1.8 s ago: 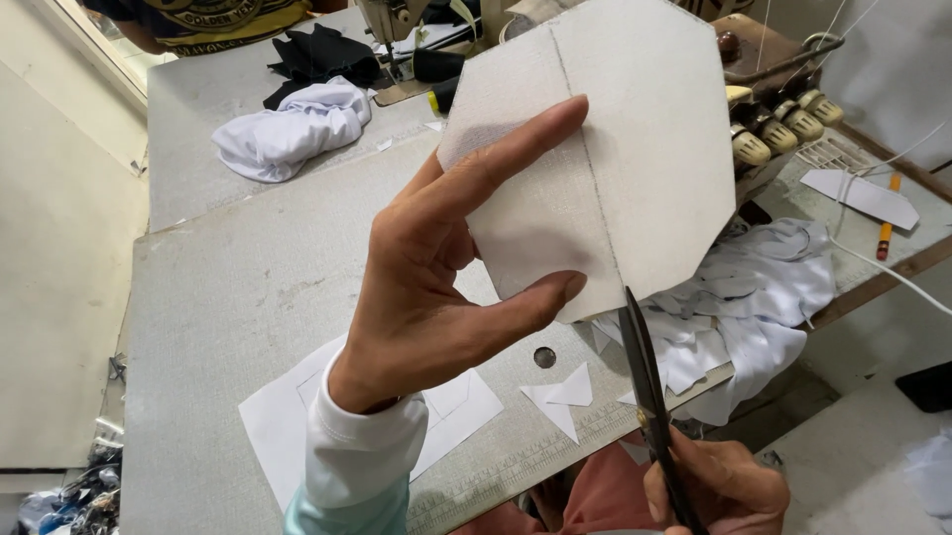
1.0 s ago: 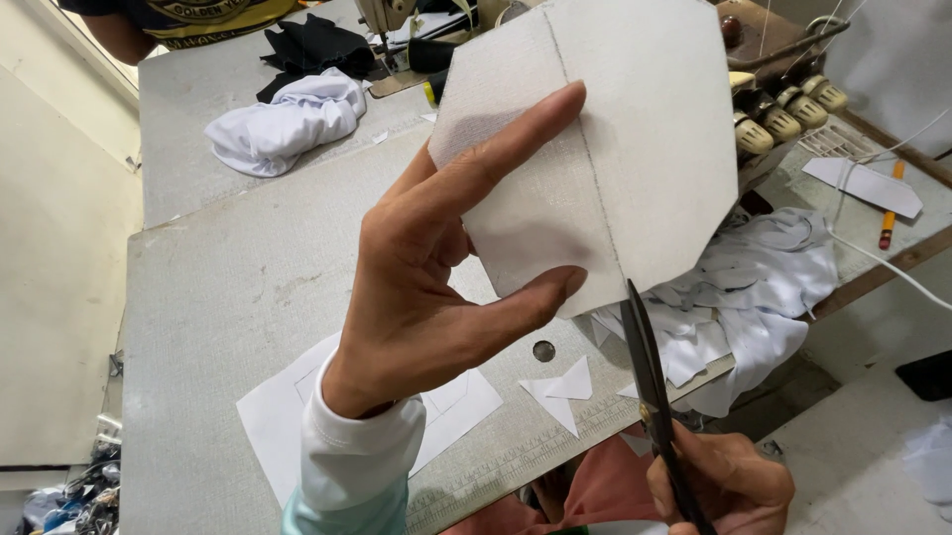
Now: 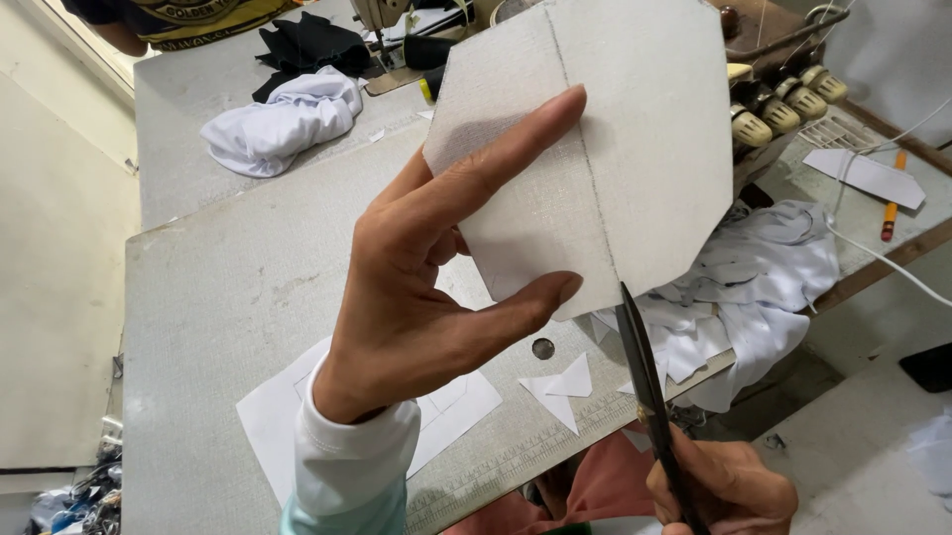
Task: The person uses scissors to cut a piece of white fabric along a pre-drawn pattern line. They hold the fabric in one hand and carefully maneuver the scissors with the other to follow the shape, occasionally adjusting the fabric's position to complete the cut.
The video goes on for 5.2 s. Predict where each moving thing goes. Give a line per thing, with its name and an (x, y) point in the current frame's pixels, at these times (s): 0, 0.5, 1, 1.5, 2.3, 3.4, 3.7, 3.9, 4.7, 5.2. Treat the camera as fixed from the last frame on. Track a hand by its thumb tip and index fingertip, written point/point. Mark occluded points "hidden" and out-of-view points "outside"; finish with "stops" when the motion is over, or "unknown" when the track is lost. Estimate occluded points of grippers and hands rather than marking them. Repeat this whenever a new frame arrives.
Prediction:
black metal scissors: (652, 413) (653, 416) (652, 412) (658, 412) (663, 407) (669, 405) (673, 403) (674, 404) (676, 398) (679, 393)
white fabric piece with angled corners: (518, 168) (522, 169) (532, 183) (553, 195) (563, 195) (593, 211) (604, 207) (608, 212) (617, 224) (632, 235)
white fabric piece with angled corners: (654, 141) (663, 141) (674, 153) (698, 159) (713, 169) (742, 177) (745, 177) (755, 182) (761, 196) (779, 201)
left hand: (581, 281)/(550, 107) (587, 289)/(554, 110) (590, 298)/(566, 126) (609, 313)/(602, 141) (610, 317)/(606, 147) (635, 325)/(635, 161) (617, 271)/(596, 145) (617, 280)/(593, 147) (624, 292)/(606, 161) (637, 299)/(628, 172)
right hand: (654, 519)/(674, 427) (678, 522)/(676, 429) (685, 460)/(649, 471) (694, 524)/(679, 423) (665, 534)/(686, 419) (659, 523)/(683, 416) (671, 530)/(698, 416) (671, 534)/(694, 417) outside/(701, 422) (665, 520)/(699, 408)

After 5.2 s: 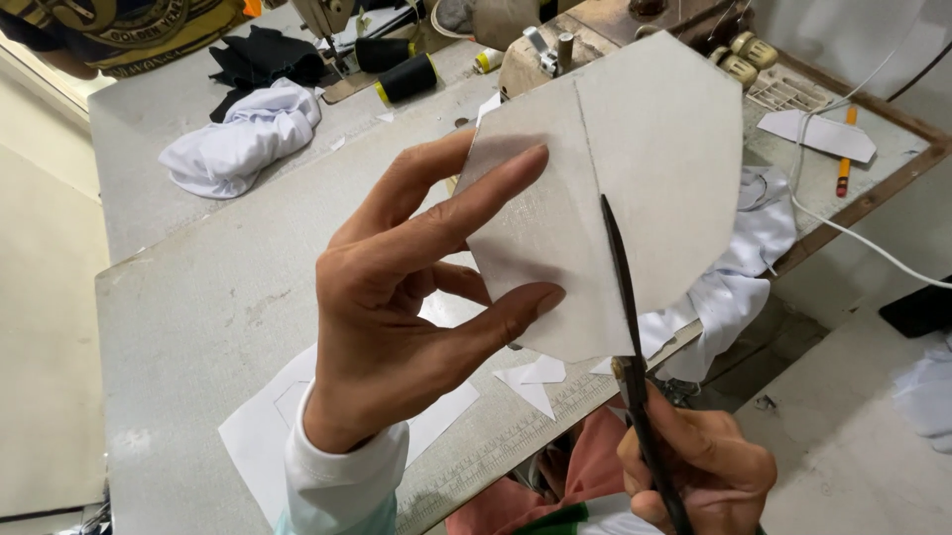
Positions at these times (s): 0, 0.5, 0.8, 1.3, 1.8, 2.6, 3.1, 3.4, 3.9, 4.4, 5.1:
black metal scissors: (632, 369) (675, 379) (677, 377) (707, 371) (701, 390) (729, 405) (745, 405) (755, 410) (765, 418) hidden (333, 376)
white fabric piece with angled corners: (541, 223) (555, 234) (557, 235) (567, 237) (564, 245) (588, 268) (599, 273) (609, 281) (606, 278) (556, 260) outside
white fabric piece with angled corners: (669, 177) (654, 187) (653, 188) (648, 190) (651, 188) (667, 190) (677, 184) (691, 192) (666, 178) (630, 159) (464, 327)
left hand: (560, 284)/(523, 163) (569, 294)/(538, 165) (570, 296)/(540, 172) (579, 298)/(555, 173) (574, 306)/(549, 183) (601, 326)/(587, 200) (609, 330)/(597, 206) (615, 337)/(610, 213) (613, 336)/(609, 211) (568, 329)/(543, 189) outside
right hand: (626, 493)/(652, 382) (637, 490)/(655, 377) (629, 490)/(656, 376) (646, 489)/(660, 369) (640, 502)/(660, 376) (641, 495)/(667, 374) (657, 502)/(675, 368) (663, 504)/(677, 369) (653, 486)/(679, 366) (635, 457)/(650, 328) (481, 409)/(479, 343)

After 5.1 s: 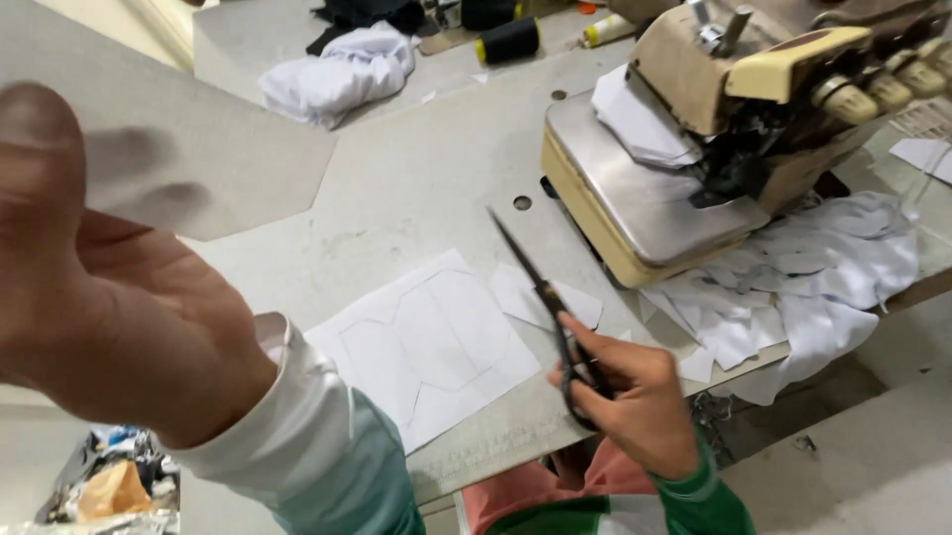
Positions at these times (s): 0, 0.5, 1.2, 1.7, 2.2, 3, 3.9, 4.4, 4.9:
black metal scissors: (552, 302) (594, 295) (578, 328) stops
white fabric piece with angled corners: (156, 126) (194, 144) (246, 126) (388, 154) (420, 210) (468, 170) (448, 218) stops
white fabric piece with angled corners: (541, 299) (541, 299) (531, 297) (506, 268) (466, 160) (472, 169) (451, 217) stops
left hand: (59, 95)/(22, 93) (92, 91)/outside (174, 62)/(255, 48) (364, 85)/(441, 80) (474, 198)/(524, 197) (421, 137)/(429, 112) (395, 230)/(396, 200) (402, 233)/(393, 200) (404, 235)/(394, 210)
right hand: (554, 382)/(564, 316) (621, 345)/(624, 293) (542, 331)/(546, 271) (536, 251)/(524, 175) (448, 163)/(463, 126) (499, 148)/(504, 155) (453, 196)/(451, 186) (465, 192)/(458, 185) (466, 193)/(456, 187)

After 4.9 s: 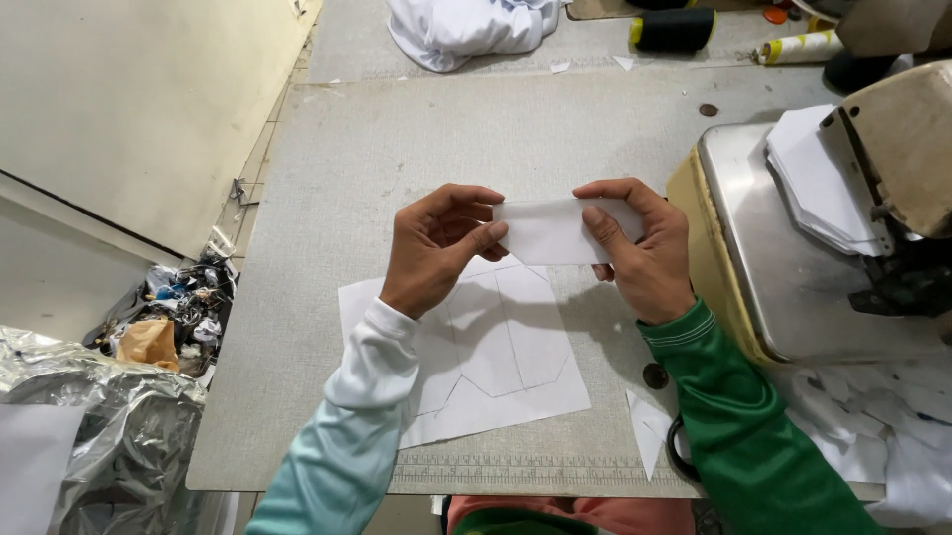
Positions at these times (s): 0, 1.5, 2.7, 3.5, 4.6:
left hand: (504, 228)/(501, 197) (493, 227)/(501, 208) (520, 225)/(519, 199) (507, 218)/(519, 201) (554, 271)/(532, 208)
right hand: (589, 206)/(578, 194) (584, 211)/(579, 209) (592, 202)/(579, 205) (570, 234)/(592, 183) (587, 212)/(579, 209)

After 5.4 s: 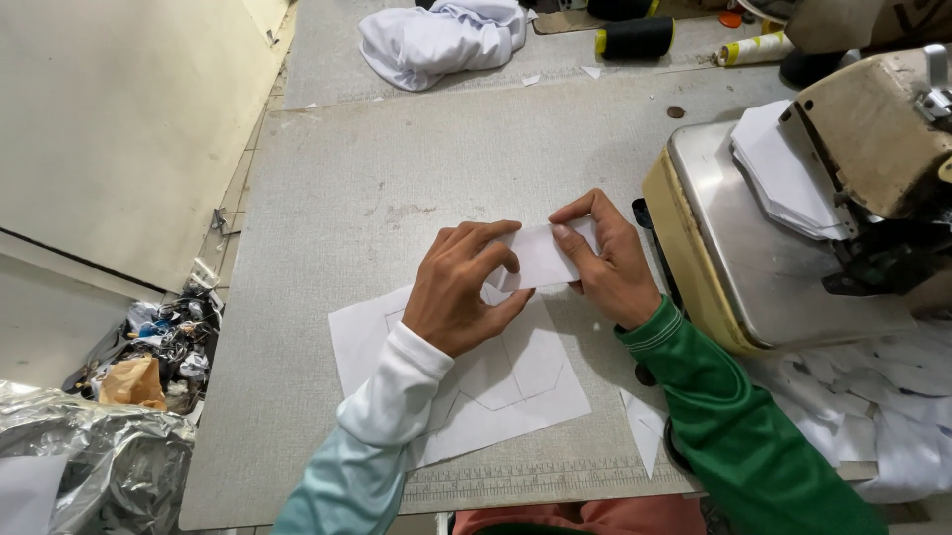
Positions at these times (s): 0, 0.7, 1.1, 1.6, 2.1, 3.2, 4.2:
black metal scissors: (668, 428) (668, 428) (668, 428) (668, 428) (668, 428) (668, 428) (703, 382)
white fabric piece with angled corners: (538, 256) (525, 244) (550, 251) (749, 180) (793, 162) (806, 168) (789, 179)
white fabric piece with angled corners: (541, 256) (526, 244) (552, 251) (751, 181) (795, 163) (809, 168) (790, 180)
white sheet with drawn pattern outline: (458, 372) (458, 372) (458, 372) (458, 372) (458, 372) (458, 372) (517, 333)
left hand: (529, 287)/(513, 274) (541, 271)/(519, 274) (566, 291)/(567, 262) (736, 182)/(716, 169) (771, 171)/(738, 132) (816, 110)/(746, 101) (535, 348)/(525, 283)
right hand: (559, 224)/(551, 223) (529, 268)/(540, 266) (554, 329)/(571, 267) (800, 245)/(781, 246) (817, 233)/(799, 218) (812, 247)/(845, 266) (716, 458)/(711, 366)

